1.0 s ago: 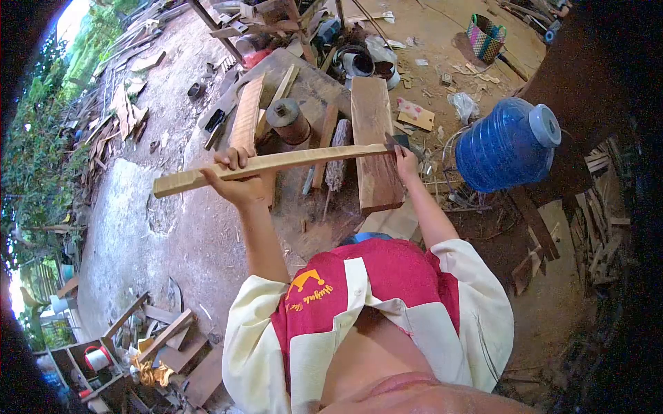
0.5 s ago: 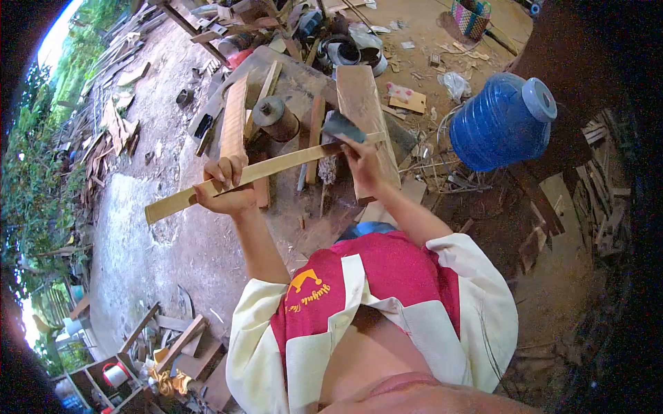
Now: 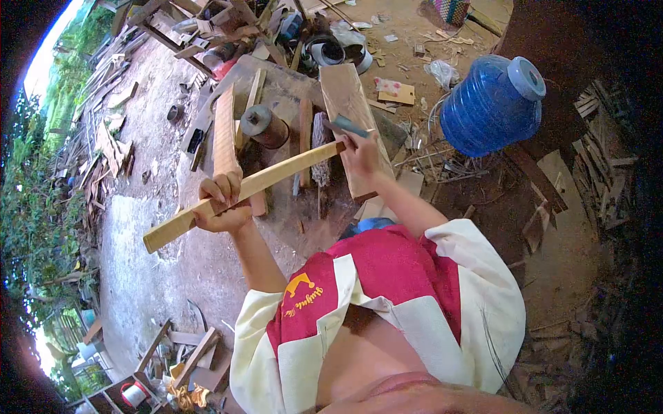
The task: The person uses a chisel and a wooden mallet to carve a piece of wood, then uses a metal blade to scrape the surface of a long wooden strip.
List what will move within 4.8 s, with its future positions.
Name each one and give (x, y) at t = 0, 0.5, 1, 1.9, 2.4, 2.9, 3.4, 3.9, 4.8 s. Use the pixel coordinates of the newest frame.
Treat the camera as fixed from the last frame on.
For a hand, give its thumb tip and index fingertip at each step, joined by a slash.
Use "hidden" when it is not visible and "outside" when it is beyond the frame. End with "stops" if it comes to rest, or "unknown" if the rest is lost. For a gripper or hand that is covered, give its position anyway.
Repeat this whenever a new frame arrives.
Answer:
long wooden strip: (271, 175) (271, 175) (271, 177) (263, 180) (274, 187) (294, 193) (307, 187) (313, 188) (291, 193)
flat dark metal scraper blade: (349, 126) (356, 128) (357, 128) (298, 150) (391, 133) (394, 142) (369, 142) (267, 172) (282, 182)
left hand: (190, 213)/(219, 200) (193, 218)/(221, 202) (189, 222)/(215, 194) (171, 214)/(180, 185) (186, 230)/(202, 214) (226, 235)/(233, 219) (252, 217)/(260, 212) (268, 220)/(276, 219) (255, 233)/(258, 236)
right hand: (346, 138)/(345, 134) (351, 141)/(351, 132) (352, 138)/(351, 133) (303, 173)/(295, 163) (400, 138)/(401, 140) (404, 139)/(406, 141) (369, 132)/(376, 131) (272, 175)/(268, 168) (281, 199)/(278, 180)

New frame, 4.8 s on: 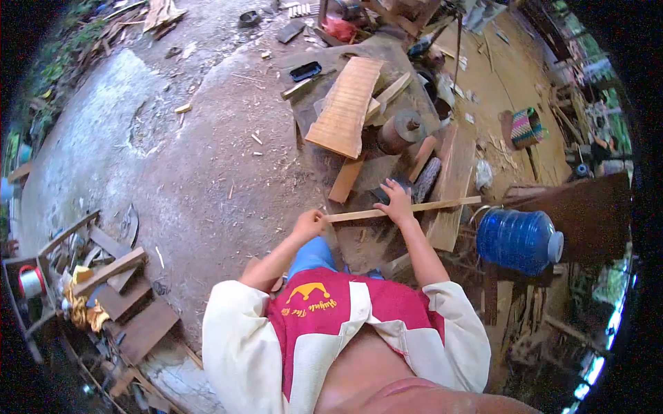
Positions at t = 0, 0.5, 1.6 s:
long wooden strip: (394, 210) (401, 210) (406, 219)
flat dark metal scraper blade: (387, 193) (395, 194) (327, 209)
right hand: (377, 206)/(383, 187) (386, 221)/(386, 210) (389, 178)/(394, 176)

